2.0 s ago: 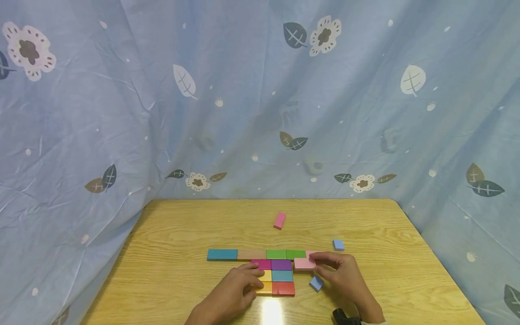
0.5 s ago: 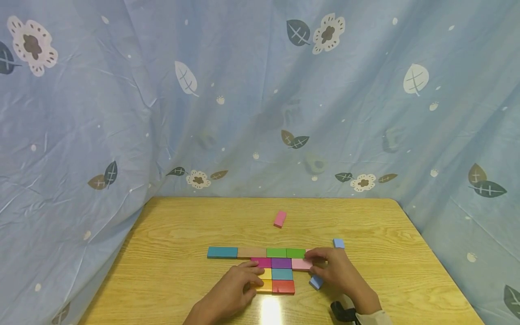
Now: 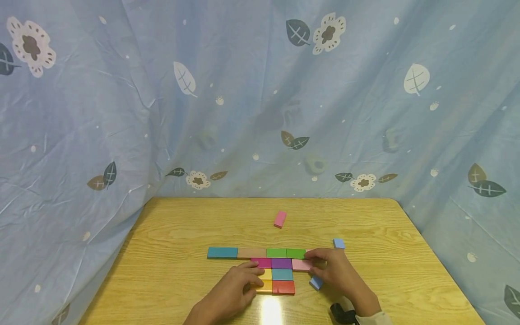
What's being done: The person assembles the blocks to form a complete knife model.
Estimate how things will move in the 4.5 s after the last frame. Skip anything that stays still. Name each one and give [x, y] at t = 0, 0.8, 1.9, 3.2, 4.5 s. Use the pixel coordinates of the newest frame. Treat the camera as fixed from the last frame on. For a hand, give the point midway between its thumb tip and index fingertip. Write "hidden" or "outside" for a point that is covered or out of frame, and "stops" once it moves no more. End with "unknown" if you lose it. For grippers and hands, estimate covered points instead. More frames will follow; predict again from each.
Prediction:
bright pink rectangular block: [280, 219] [280, 219] [290, 220] [313, 221] [305, 269]
right hand: [308, 266] [306, 260] [291, 232] [318, 226] [314, 269]

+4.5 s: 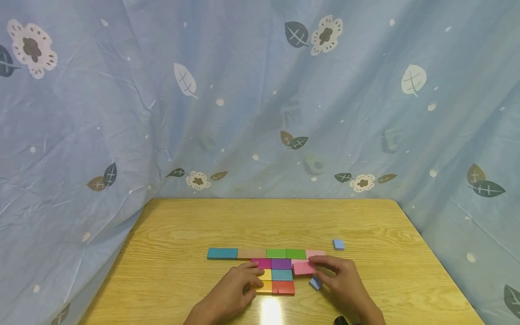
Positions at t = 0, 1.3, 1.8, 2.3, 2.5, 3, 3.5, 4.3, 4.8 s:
small blue square block: [339, 244] [339, 244] [339, 244] [339, 244] [339, 244] [338, 244] [338, 245] [317, 265] [317, 265]
right hand: [313, 269] [311, 278] [308, 278] [313, 266] [330, 251] [343, 241] [342, 243] [320, 264] [318, 265]

